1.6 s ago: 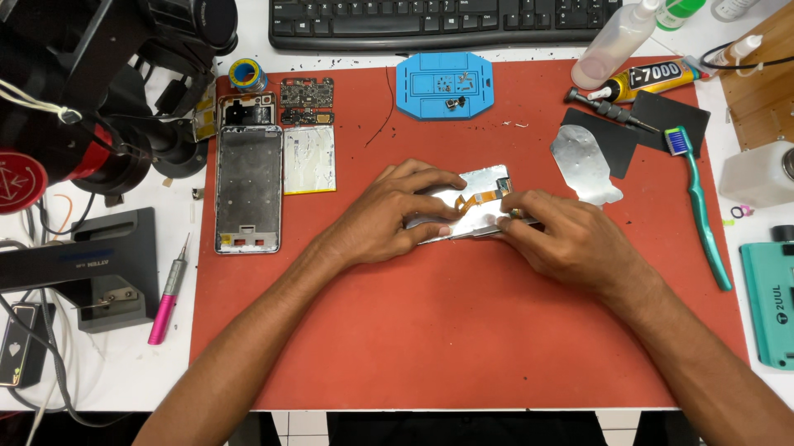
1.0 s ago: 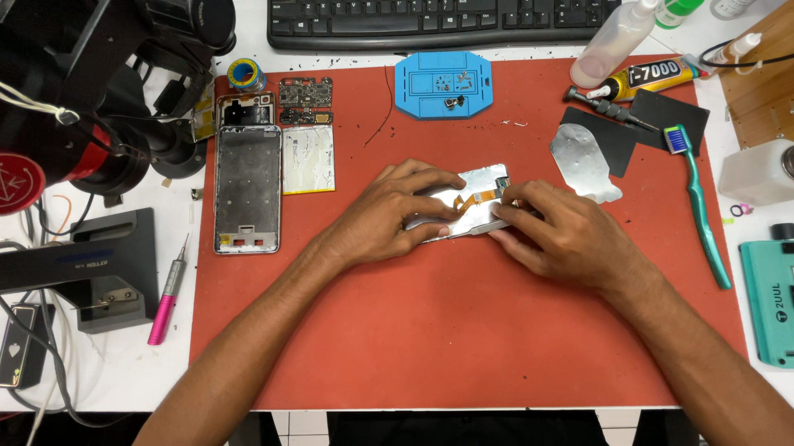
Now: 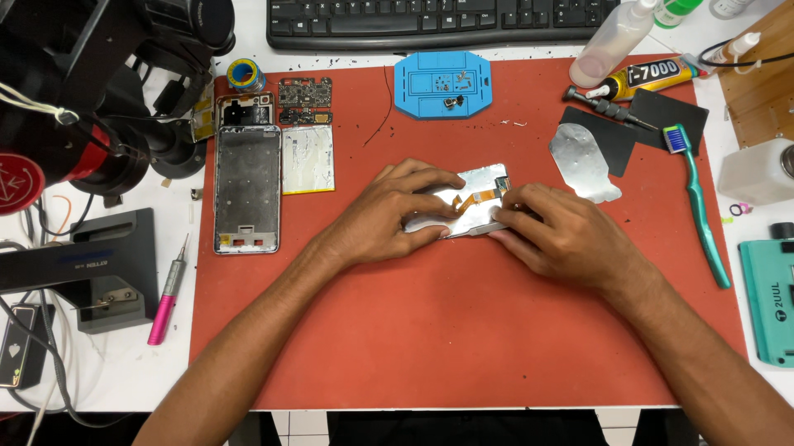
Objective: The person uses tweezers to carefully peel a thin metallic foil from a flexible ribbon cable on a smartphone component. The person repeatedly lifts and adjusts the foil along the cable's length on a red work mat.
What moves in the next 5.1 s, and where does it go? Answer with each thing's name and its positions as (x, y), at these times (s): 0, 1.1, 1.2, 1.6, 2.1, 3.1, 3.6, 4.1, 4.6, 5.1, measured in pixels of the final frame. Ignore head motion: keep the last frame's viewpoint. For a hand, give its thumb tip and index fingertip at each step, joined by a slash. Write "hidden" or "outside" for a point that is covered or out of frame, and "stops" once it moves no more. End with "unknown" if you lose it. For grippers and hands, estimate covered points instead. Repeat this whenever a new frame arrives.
metal tweezers: (491, 227) (491, 231) (490, 230) (490, 230) (491, 228) (487, 238) (479, 236) (482, 241) (600, 234) (597, 238)
left hand: (445, 234)/(456, 219) (445, 232)/(456, 220) (446, 232)/(457, 219) (448, 232)/(456, 220) (447, 233)/(457, 220) (452, 233)/(454, 222) (448, 236)/(455, 221) (462, 243)/(458, 236) (468, 268)/(461, 261) (472, 275)/(453, 265)
right hand: (498, 226)/(501, 220) (500, 225)/(509, 226) (502, 223)/(510, 228) (495, 225)/(501, 221) (494, 225)/(503, 221) (492, 231)/(499, 233) (493, 234)/(478, 227) (488, 240)/(487, 233) (484, 264)/(504, 257) (484, 267)/(510, 263)

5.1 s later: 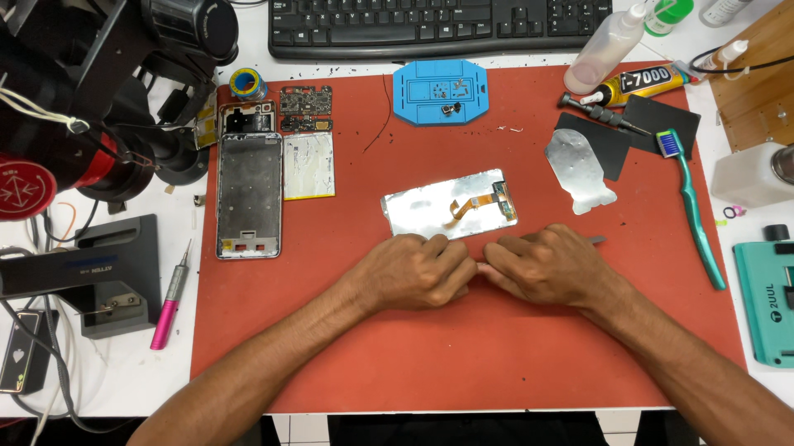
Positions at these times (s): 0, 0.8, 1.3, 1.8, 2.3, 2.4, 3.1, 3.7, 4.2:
metal tweezers: (593, 240) (484, 236) (482, 234) (475, 239) (474, 239) (494, 236) (488, 237) stops
left hand: (471, 277)/(452, 268) (382, 155)/(370, 163) (369, 148)/(371, 139) (435, 234)/(431, 211) (430, 238)/(426, 214) (432, 238)/(425, 216) (435, 238)/(431, 213) (426, 243)/(433, 214) (421, 237)/(436, 216)
right hand: (482, 270)/(508, 266) (488, 233)/(482, 222) (486, 235)/(476, 219) (480, 240)/(480, 238) (480, 238)/(477, 241) (475, 239)/(472, 243) (468, 240)/(466, 243) stops

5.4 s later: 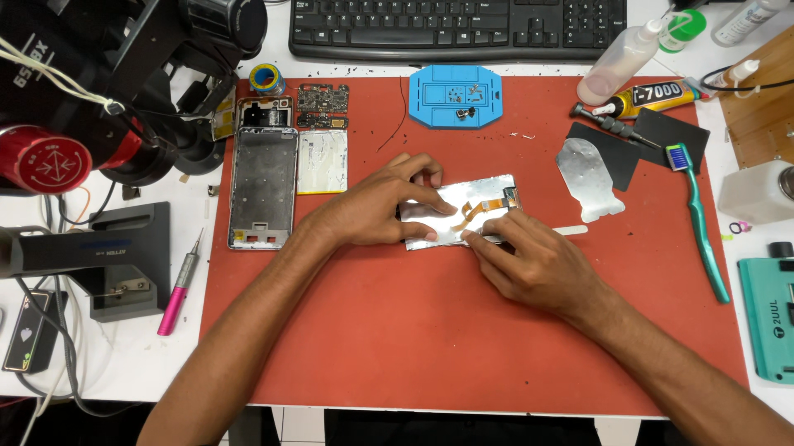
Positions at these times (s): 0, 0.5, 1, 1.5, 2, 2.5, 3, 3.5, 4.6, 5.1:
metal tweezers: (496, 238) (493, 241) (496, 240) (501, 239) (505, 237) (507, 236) (508, 237) (489, 237) (489, 239) (474, 246)
left hand: (436, 240)/(447, 215) (437, 240)/(448, 214) (438, 240)/(450, 214) (438, 239)/(451, 211) (438, 239)/(449, 208) (437, 240)/(448, 207) (436, 240)/(447, 207) (446, 237)/(438, 231) (403, 167)/(392, 178) (436, 232)/(437, 180)
right hand: (475, 249)/(471, 243) (484, 246)/(473, 248) (492, 243)/(481, 245) (494, 243)/(490, 241) (490, 243)/(491, 241) (491, 237)/(492, 236) (487, 241)/(491, 238) (495, 229)/(489, 221) (485, 241)/(488, 230) (479, 244)/(480, 243)

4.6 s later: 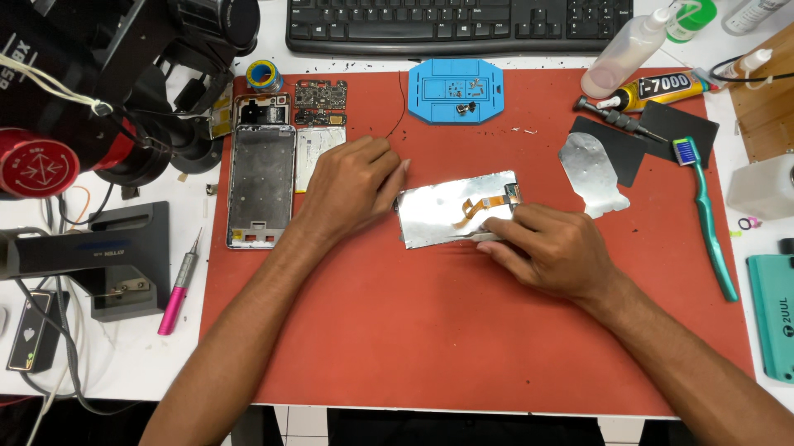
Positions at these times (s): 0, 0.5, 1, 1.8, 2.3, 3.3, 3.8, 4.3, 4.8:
metal tweezers: (489, 237) (474, 244) (470, 243) (471, 242) (469, 242) (489, 239) (493, 238) (480, 241) (479, 241)
left hand: (402, 164)/(391, 175) (435, 230)/(436, 177) (429, 238)/(431, 191) stops
right hand: (485, 238)/(489, 227) (479, 242)/(480, 241) (478, 245)/(480, 244) (478, 242)/(480, 242) (471, 241)/(474, 243) (478, 246)/(472, 248) (476, 247)/(475, 242) (473, 246)/(482, 234) (474, 247)/(485, 234)

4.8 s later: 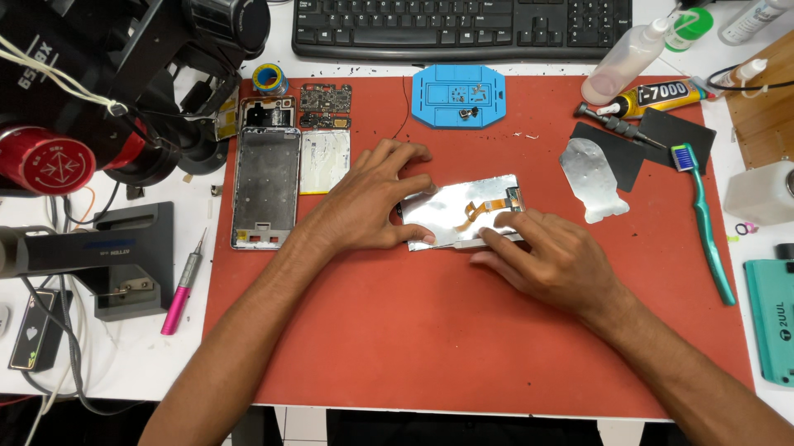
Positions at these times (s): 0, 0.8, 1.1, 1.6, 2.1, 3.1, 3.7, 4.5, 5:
metal tweezers: (481, 243) (482, 242) (479, 243) (484, 236) (486, 246) (509, 243) (490, 247) (483, 245) (567, 233)
left hand: (430, 239)/(438, 192) (429, 239)/(438, 192) (429, 238)/(438, 192) (432, 238)/(434, 196) (461, 252)/(459, 244) (423, 192)/(402, 202) (410, 208)/(417, 173) (419, 250)/(432, 209) (422, 252)/(433, 213)
right hand: (477, 249)/(488, 236) (487, 238)/(499, 240) (488, 242)/(493, 238) (500, 230)/(484, 224) (487, 249)/(489, 234) (485, 247)/(516, 237) (479, 252)/(478, 246) (484, 249)/(475, 248) (475, 243)/(467, 244)

